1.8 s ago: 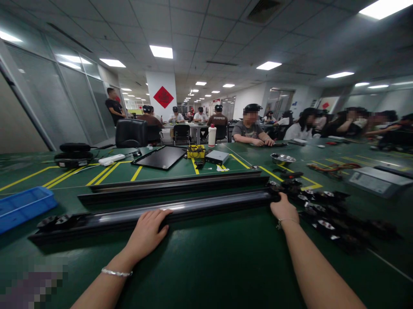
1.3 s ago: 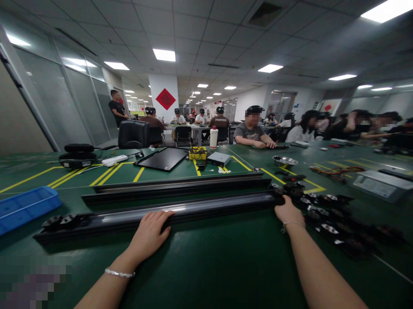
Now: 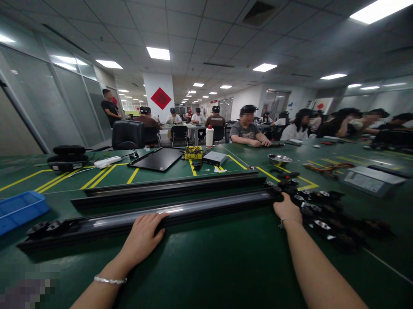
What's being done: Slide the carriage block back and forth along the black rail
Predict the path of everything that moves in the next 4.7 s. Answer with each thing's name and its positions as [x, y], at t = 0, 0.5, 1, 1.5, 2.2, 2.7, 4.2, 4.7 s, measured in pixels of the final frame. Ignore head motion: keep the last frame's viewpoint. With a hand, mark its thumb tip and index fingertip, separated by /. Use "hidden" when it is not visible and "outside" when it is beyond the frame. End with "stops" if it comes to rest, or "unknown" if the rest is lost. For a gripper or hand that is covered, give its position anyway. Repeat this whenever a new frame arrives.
left hand: [162, 229]/[168, 215] [161, 229]/[168, 215] [161, 228]/[167, 216] [161, 228]/[167, 215] [161, 228]/[166, 215] [163, 228]/[168, 215] [164, 227]/[169, 217] [141, 213]/[142, 202]
right hand: [277, 203]/[282, 195] [278, 203]/[284, 195] [279, 203]/[285, 195] [280, 202]/[285, 195] [274, 202]/[273, 195] [275, 202]/[275, 194] [257, 191]/[257, 181] [223, 202]/[221, 194]

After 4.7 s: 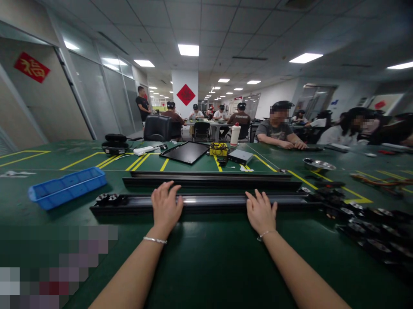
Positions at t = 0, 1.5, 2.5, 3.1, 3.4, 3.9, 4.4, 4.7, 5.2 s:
black carriage block: [116, 199] [119, 199] [124, 198] [125, 198] stops
left hand: [179, 197]/[179, 188] [133, 197]/[129, 192] [135, 197]/[126, 194] [137, 197]/[126, 194] [137, 197]/[126, 195] stops

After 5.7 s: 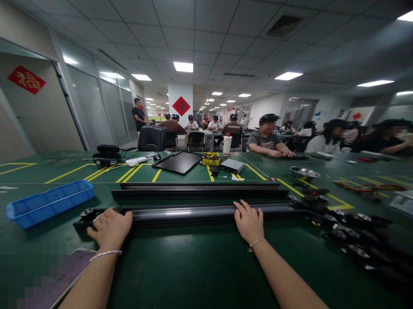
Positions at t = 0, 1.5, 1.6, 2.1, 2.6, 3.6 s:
black carriage block: [116, 213] [121, 212] [121, 212] [122, 212] stops
left hand: [128, 209]/[111, 212] [133, 209]/[118, 212] [133, 209]/[119, 213] [134, 209]/[120, 213] [134, 209]/[121, 213] [137, 209]/[124, 212]

